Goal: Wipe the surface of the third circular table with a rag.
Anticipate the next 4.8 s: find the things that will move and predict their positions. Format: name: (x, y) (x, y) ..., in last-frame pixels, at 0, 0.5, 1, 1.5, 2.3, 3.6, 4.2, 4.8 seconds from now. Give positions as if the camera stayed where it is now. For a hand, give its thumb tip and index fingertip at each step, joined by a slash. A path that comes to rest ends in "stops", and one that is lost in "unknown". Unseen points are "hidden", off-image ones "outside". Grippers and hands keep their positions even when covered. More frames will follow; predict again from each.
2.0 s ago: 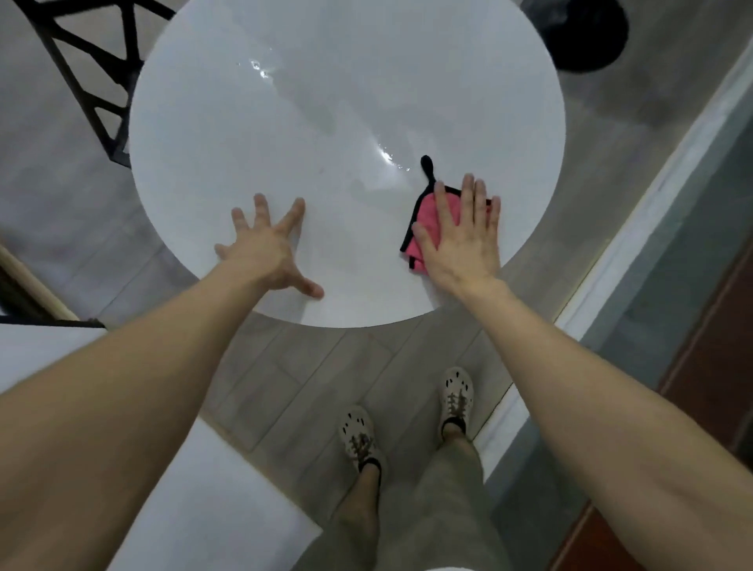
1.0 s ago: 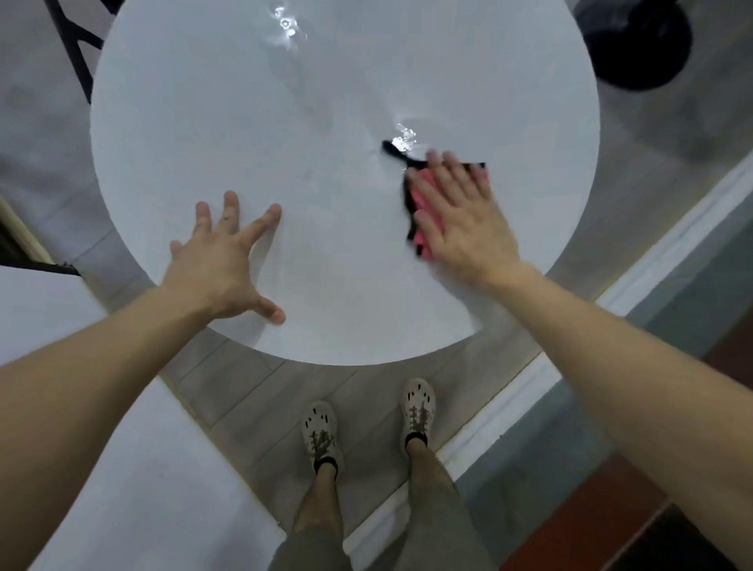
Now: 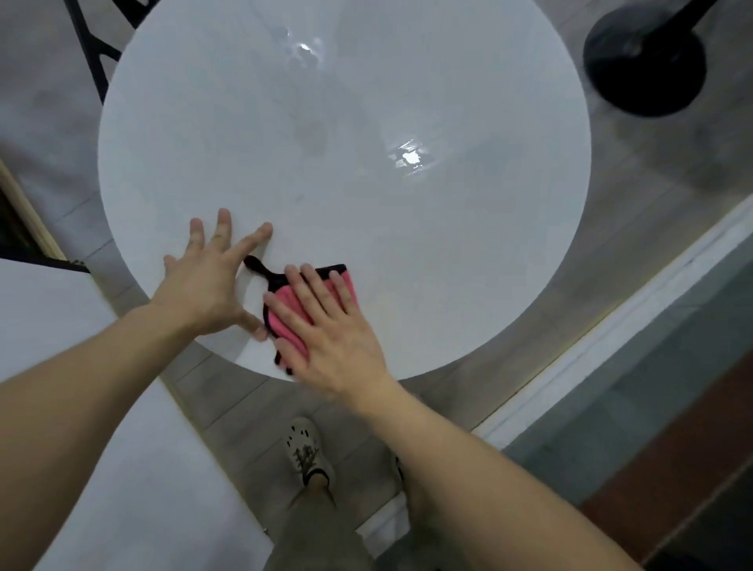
pink rag with black trim: (309, 312) (344, 320) (431, 311) (395, 337) (212, 295) (266, 328) (259, 324) (209, 291)
left hand: (277, 340)/(270, 217) (278, 340)/(274, 217) (277, 344)/(276, 221) (184, 301)/(193, 200) (188, 288)/(193, 194) (122, 192)/(193, 118) (121, 188)/(194, 116) (135, 91)/(200, 48)
right hand: (277, 340)/(271, 290) (302, 322)/(326, 272) (386, 298)/(429, 263) (351, 315)/(404, 285) (173, 305)/(190, 257) (255, 294)/(307, 289) (253, 291)/(300, 288) (207, 254)/(254, 274)

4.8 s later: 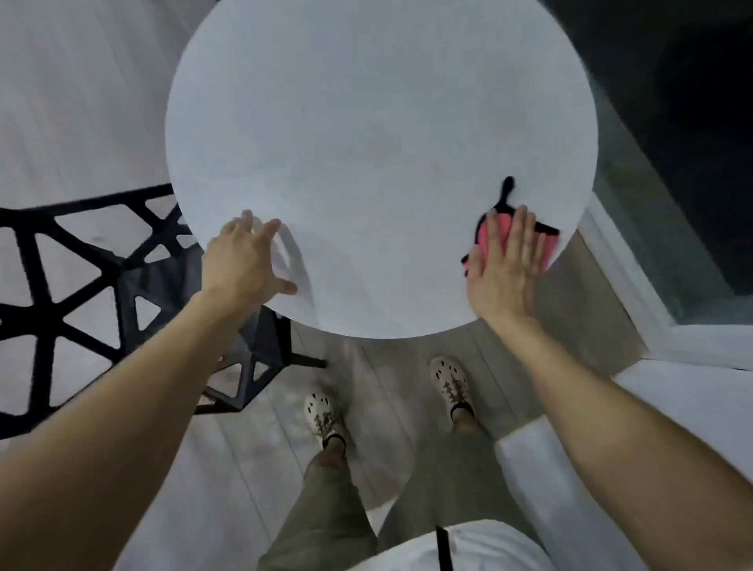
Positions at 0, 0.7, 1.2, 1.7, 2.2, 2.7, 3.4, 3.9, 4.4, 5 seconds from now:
pink rag with black trim: (509, 245) (315, 272) (333, 265) (452, 210) (498, 99) (474, 49) (472, 53) (414, 4) (360, 4) (365, 37)
left hand: (301, 293)/(275, 224) (298, 291)/(264, 216) (299, 292)/(263, 215) (394, 285)/(349, 236) (440, 286)/(378, 248) (450, 269)/(384, 246) (500, 65)/(429, 152) (496, 79)/(435, 143) stops
right hand: (476, 243)/(498, 209) (284, 278)/(289, 242) (302, 284)/(298, 241) (432, 232)/(415, 195) (470, 114)/(462, 76) (450, 70)/(432, 37) (491, 77)/(456, 79) (426, 33)/(391, 27) (367, 30)/(330, 22) (386, 56)/(350, 64)

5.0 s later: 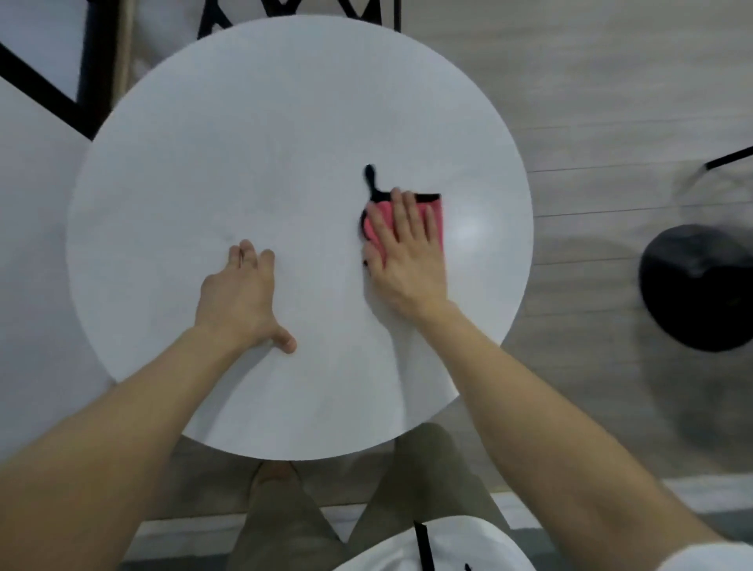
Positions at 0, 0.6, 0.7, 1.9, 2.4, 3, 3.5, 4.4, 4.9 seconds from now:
pink rag with black trim: (402, 231) (283, 267) (311, 268) (245, 229) (207, 158) (216, 170) (212, 127) (420, 230) (242, 95)
left hand: (303, 354)/(265, 255) (181, 212)/(164, 219) (163, 204)/(151, 208) (148, 223)/(186, 126) (147, 222)/(174, 121) (146, 222)/(172, 125) (152, 221)/(175, 117) (151, 219)/(169, 110) (150, 125)/(151, 69)
right hand: (370, 242)/(375, 203) (253, 285)/(254, 244) (289, 283)/(288, 243) (222, 231)/(245, 199) (179, 163)/(201, 134) (189, 173)/(206, 142) (173, 128)/(197, 104) (400, 203)/(443, 199) (220, 107)/(226, 75)

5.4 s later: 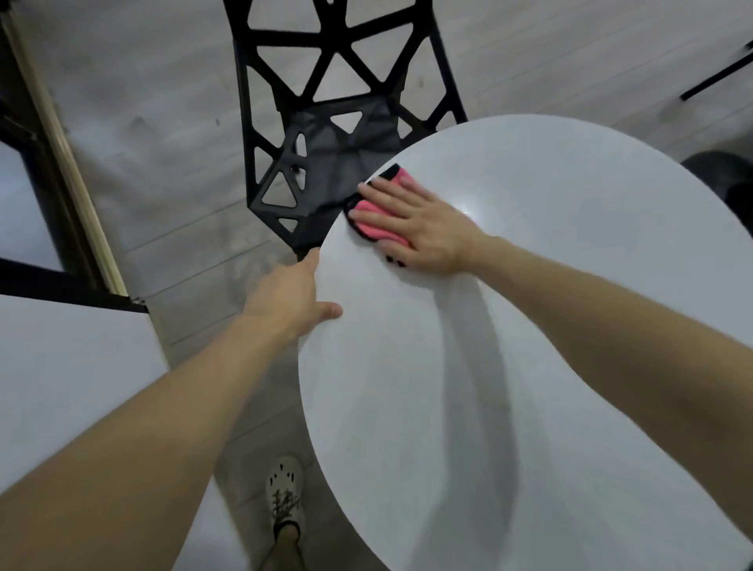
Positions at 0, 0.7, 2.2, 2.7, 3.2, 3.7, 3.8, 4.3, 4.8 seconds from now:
pink rag with black trim: (388, 212) (456, 149) (532, 227) (643, 248) (737, 332) (662, 300) (725, 360) (588, 243) (631, 203)
left hand: (344, 310)/(326, 259) (336, 301)/(310, 240) (338, 312)/(318, 243) (443, 304)/(438, 208) (489, 310)/(484, 200) (480, 320)/(483, 212) (481, 320)/(483, 212) (481, 322)/(481, 215) (509, 278)/(499, 199)
right hand: (376, 237)/(354, 203) (422, 145)/(431, 114) (499, 228)/(517, 191) (611, 226)/(640, 204) (714, 310)/(747, 296) (635, 293)/(658, 263) (698, 341)/(730, 320) (570, 246)/(580, 214) (606, 190)/(633, 166)

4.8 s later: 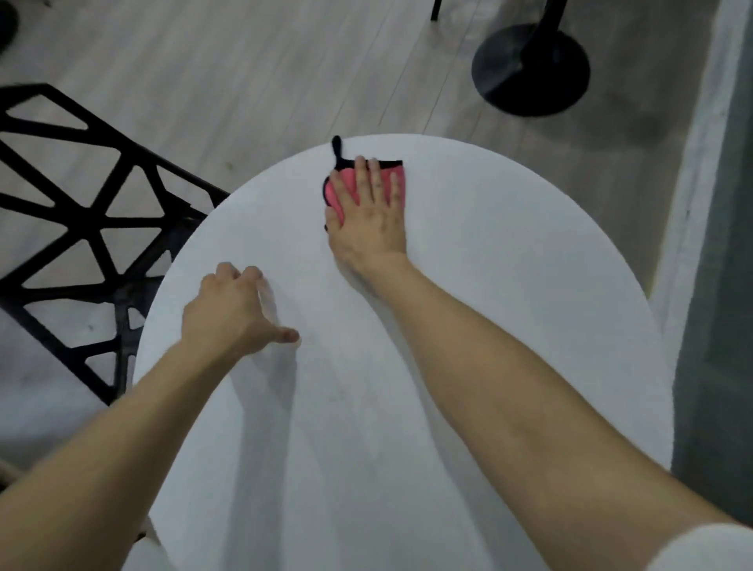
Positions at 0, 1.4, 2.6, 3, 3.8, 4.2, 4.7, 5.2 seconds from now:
pink rag with black trim: (365, 194) (291, 170) (349, 207) (303, 265) (346, 313) (611, 454) (550, 224) (622, 381)
left hand: (308, 340)/(258, 278) (330, 288)/(271, 220) (271, 409)/(217, 369) (282, 462)/(231, 419) (323, 484)/(287, 436) (447, 499)/(444, 401) (439, 494)/(454, 380) (438, 492)/(442, 388)
right hand: (332, 204)/(342, 166) (268, 187)/(258, 157) (320, 230)/(323, 193) (283, 290)/(275, 255) (326, 340)/(317, 298) (573, 452)/(594, 404) (521, 233)/(531, 194) (586, 390)/(595, 342)

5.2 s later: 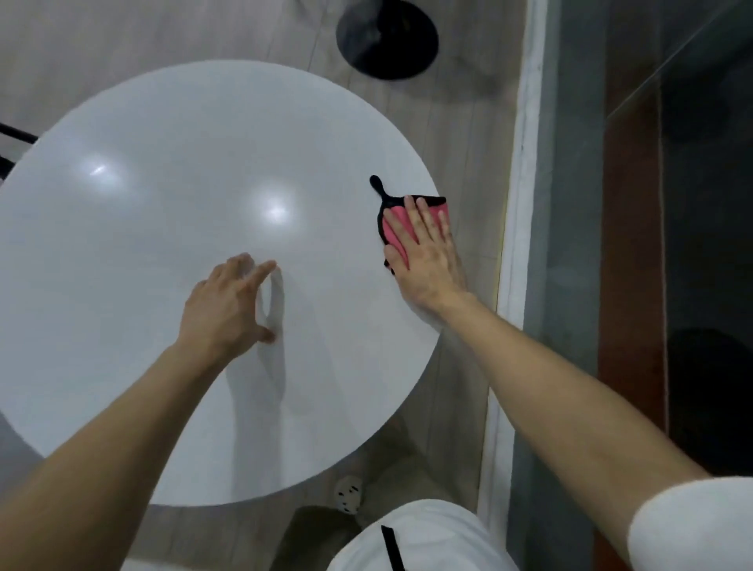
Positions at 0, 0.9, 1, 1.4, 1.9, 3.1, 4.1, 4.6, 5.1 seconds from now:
pink rag with black trim: (414, 232) (302, 263) (268, 246) (250, 368) (152, 345) (249, 490) (235, 454) (309, 311) (341, 413)
left hand: (281, 340)/(272, 257) (135, 459)/(118, 445) (129, 457)/(111, 443) (151, 442)/(136, 432) (94, 483)/(98, 496) (202, 551)/(188, 520) (237, 431)/(218, 419) (288, 291)/(297, 289) (324, 387)/(340, 378)
right hand: (389, 243)/(394, 208) (279, 283)/(272, 243) (240, 266)/(237, 225) (258, 394)/(222, 374) (143, 382)/(112, 353) (243, 491)/(242, 477) (417, 418)/(415, 392) (367, 351)/(392, 294) (388, 436)/(388, 439)

